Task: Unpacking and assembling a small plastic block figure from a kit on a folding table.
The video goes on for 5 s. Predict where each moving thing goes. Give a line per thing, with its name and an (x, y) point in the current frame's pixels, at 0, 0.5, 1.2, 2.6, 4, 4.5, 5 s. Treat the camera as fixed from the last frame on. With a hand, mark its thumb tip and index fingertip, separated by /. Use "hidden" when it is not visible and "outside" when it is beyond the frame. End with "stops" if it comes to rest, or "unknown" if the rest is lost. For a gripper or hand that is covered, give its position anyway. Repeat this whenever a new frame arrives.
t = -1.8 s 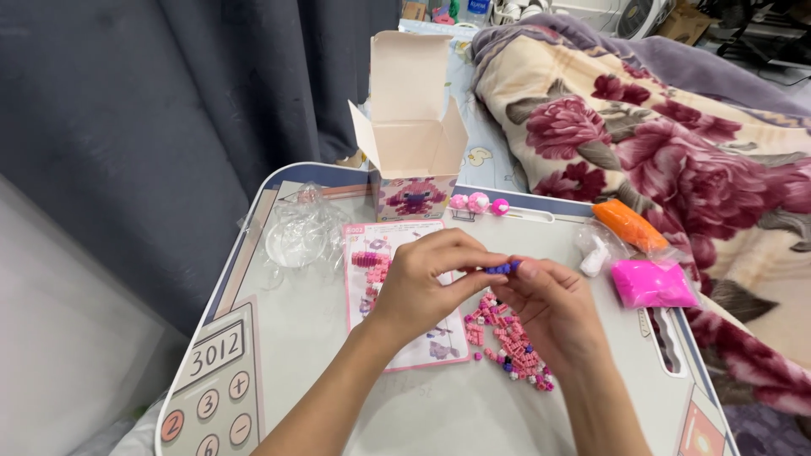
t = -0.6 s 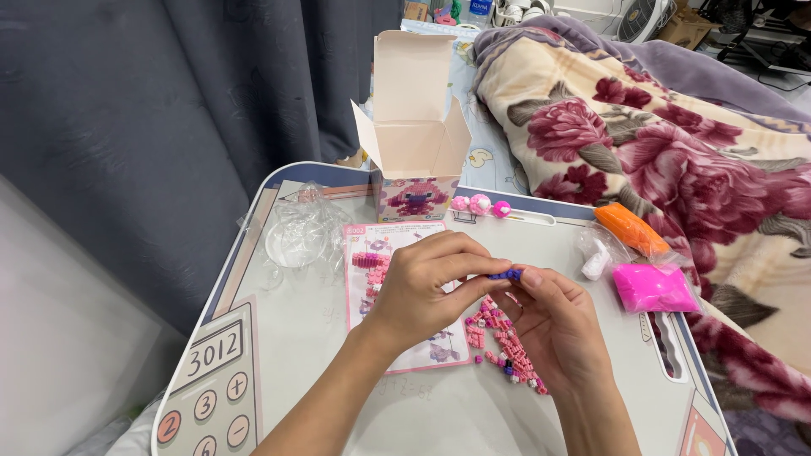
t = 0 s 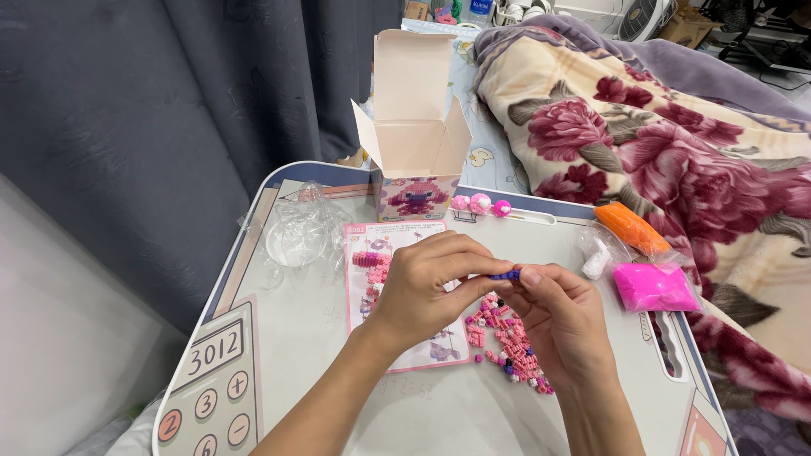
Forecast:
blue block strip: (504, 276) (509, 280) (542, 305) (453, 241) (504, 267) (501, 271) (505, 278)
small black block: hidden hidden hidden (531, 259) (516, 273) (513, 279) (517, 285)
left hand: (504, 278)/(509, 267) (509, 282)/(515, 272) (543, 311)/(547, 296) (481, 248)/(481, 236) (512, 290)/(515, 240) (509, 291)/(506, 248) (511, 297)/(511, 253)
right hand: (528, 274)/(520, 276) (525, 282)/(521, 245) (563, 305)/(557, 260) (538, 265)/(532, 256) (530, 273)/(513, 272) (525, 280)/(509, 278) (527, 285)/(519, 282)

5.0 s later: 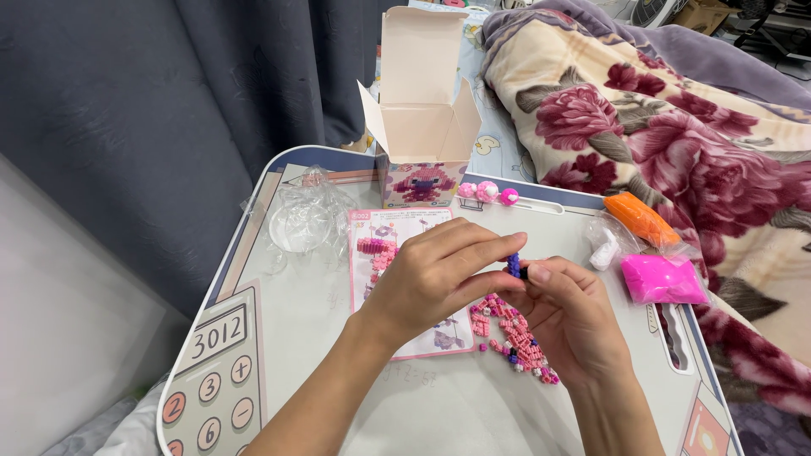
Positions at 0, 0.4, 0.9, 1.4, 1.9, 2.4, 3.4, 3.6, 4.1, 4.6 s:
small black block: hidden hidden hidden hidden (560, 336) (566, 320) (543, 270) (541, 271) stops
left hand: (519, 284)/(521, 239) (520, 284)/(523, 243) (525, 290)/(527, 248) (521, 287)/(524, 271) (521, 280)/(528, 257) (527, 283)/(528, 264) stops
right hand: (534, 273)/(526, 270) (533, 271)/(524, 254) (529, 275)/(553, 262) (631, 306)/(627, 303) (572, 345)/(566, 340) (568, 331)/(560, 320) (557, 274)/(540, 261) (553, 278)/(542, 264) stops

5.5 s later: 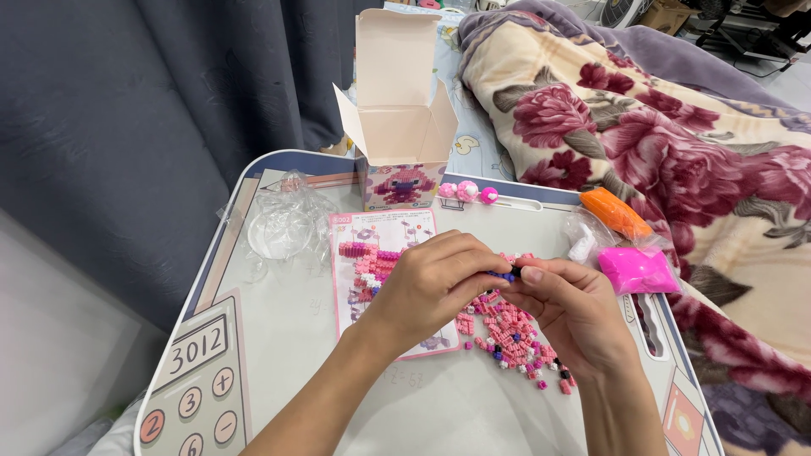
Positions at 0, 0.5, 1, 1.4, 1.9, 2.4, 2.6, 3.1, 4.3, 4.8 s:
blue block strip: (503, 276) (509, 284) (512, 286) (490, 280) hidden hidden hidden hidden hidden (483, 283)
small black block: (514, 271) (518, 278) (518, 280) (508, 279) (500, 273) stops
small black block: (518, 272) (520, 278) (520, 280) (512, 281) (525, 268) (508, 278) stops
left hand: (500, 274)/(508, 265) (505, 281)/(510, 272) (505, 285)/(511, 277) (512, 295)/(510, 271) (507, 288)/(498, 282) (505, 289)/(496, 285) stops
right hand: (529, 274)/(520, 266) (529, 279)/(516, 278) (528, 282)/(521, 281) (519, 288)/(516, 275) (531, 277)/(524, 260) (516, 281)/(504, 269) stops

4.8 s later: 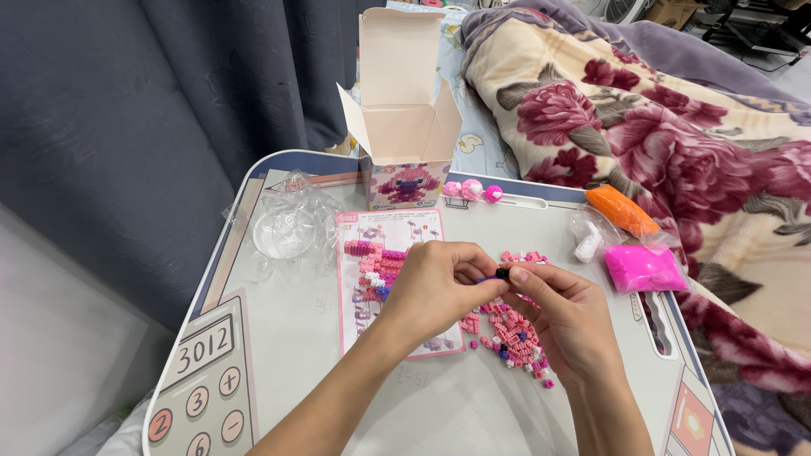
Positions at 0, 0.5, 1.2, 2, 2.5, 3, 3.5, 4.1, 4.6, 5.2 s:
blue block strip: (487, 280) (503, 280) (500, 282) (509, 287) (506, 265) (468, 229) (484, 249) (488, 258) (494, 249) (496, 249)
small black block: (499, 274) (511, 275) (517, 281) (525, 289) (519, 269) (479, 251) (486, 271) (492, 285) (499, 280) (508, 274)
small black block: (506, 274) (516, 276) (522, 282) (529, 289) (523, 269) (480, 254) (487, 274) (495, 286) hidden hidden
small black block: hidden hidden hidden hidden hidden (513, 289) (510, 272) (506, 252) stops
left hand: (506, 287)/(497, 285) (519, 290)/(509, 286) (512, 293)/(503, 270) (523, 304)/(507, 304) (516, 282)/(509, 276) (483, 243)/(482, 208) (486, 268)/(495, 234) (484, 278)/(488, 257) (506, 265)/(498, 257) (510, 266)/(502, 261)
right hand: (517, 275)/(511, 269) (524, 275)/(515, 268) (526, 288)/(519, 277) (530, 295)/(520, 287) (524, 278)/(519, 274) (528, 294)/(521, 286) (516, 291)/(513, 279) (508, 259)/(509, 242) (513, 250)/(502, 243) (514, 247)/(491, 243)

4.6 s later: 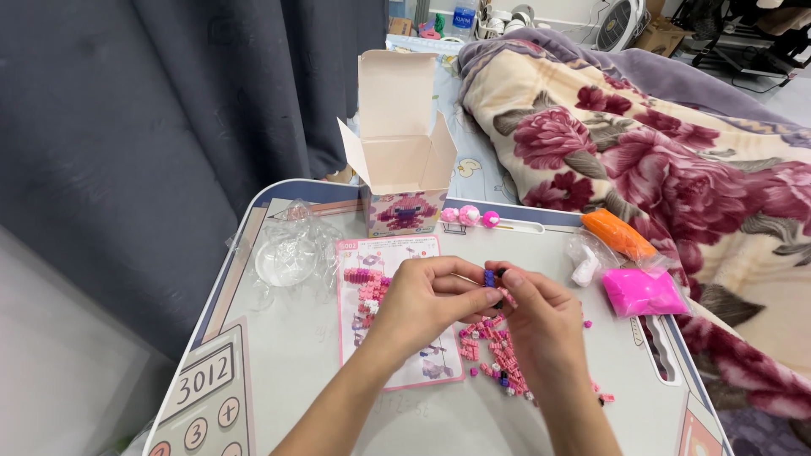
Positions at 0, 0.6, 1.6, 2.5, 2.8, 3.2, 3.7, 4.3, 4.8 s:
blue block strip: (489, 279) (492, 278) (495, 281) (510, 298) (515, 310) (503, 284) (486, 279) (495, 281) (499, 283)
small black block: (495, 309) (503, 303) hidden hidden hidden hidden (470, 285) (479, 288) (481, 292)
small black block: (499, 272) (502, 275) (502, 277) (520, 297) (527, 312) (514, 286) (497, 288) (508, 288) (512, 290)
small black block: hidden hidden hidden hidden hidden (498, 317) (508, 305) (520, 290) (531, 285)
left hand: (501, 295)/(494, 286) (505, 295)/(498, 290) (505, 300)/(501, 292) (508, 312)/(491, 288) (509, 319)/(509, 302) (503, 300)/(504, 274) (492, 293)/(496, 261) (504, 300)/(509, 269) (511, 299)/(512, 276)
right hand: (509, 278)/(498, 271) (510, 275)/(488, 271) (512, 278)/(503, 277) (523, 310)/(516, 294) (519, 325)/(524, 307) (585, 276)/(585, 259) (496, 315)/(497, 308) (515, 301)/(515, 281) (533, 295)/(529, 276)

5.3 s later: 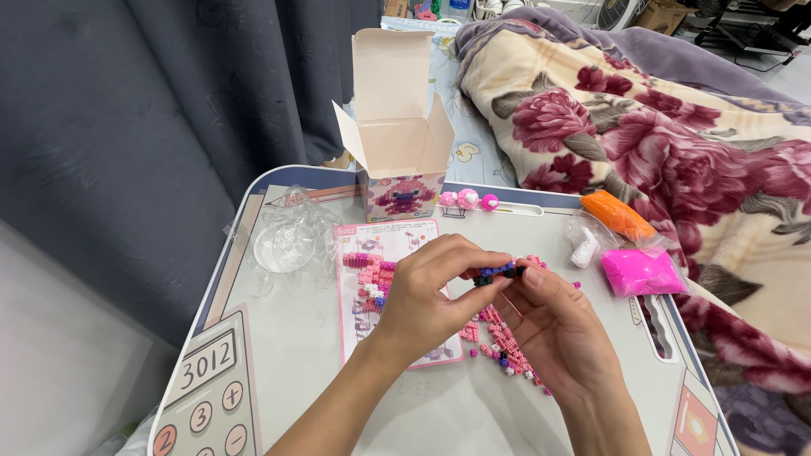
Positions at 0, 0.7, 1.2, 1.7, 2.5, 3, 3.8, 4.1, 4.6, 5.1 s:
blue block strip: (497, 270) (499, 274) (500, 274) (485, 271) (480, 264) (450, 228) (458, 260) (478, 290) (486, 293) (479, 273)
small black block: (480, 281) (481, 284) (480, 283) (468, 278) (459, 256) (454, 244) (467, 264) (486, 294) (495, 300) (476, 300)
small black block: (487, 280) (487, 283) (486, 283) (474, 278) (462, 254) (455, 242) (466, 260) (487, 289) (495, 294) hidden
small black block: (511, 274) (511, 276) (511, 277) (498, 273) (496, 269) (458, 227) (460, 239) (484, 265) stops
small black block: (520, 270) (519, 274) (517, 274) (501, 275) (496, 272) (457, 224) (450, 237) (478, 261) (487, 264) (487, 264)
small white block: hidden hidden hidden hidden hidden hidden (478, 288) (508, 249) (514, 256) (498, 264)
left hand: (506, 278)/(509, 262) (506, 282)/(511, 262) (507, 283)/(511, 262) (496, 281)/(500, 259) (489, 279)/(496, 253) (453, 238)/(452, 221) (462, 249)/(466, 237) (482, 280)/(487, 266) (492, 287)/(490, 276) (489, 286)/(483, 271)
right hand: (529, 274)/(517, 268) (528, 280)/(523, 276) (527, 279)/(522, 275) (510, 277)/(501, 233) (516, 267)/(518, 250) (489, 302)/(490, 299) (487, 297)/(484, 285) (515, 251)/(510, 240) (513, 265)/(514, 243) (492, 272)/(490, 258)

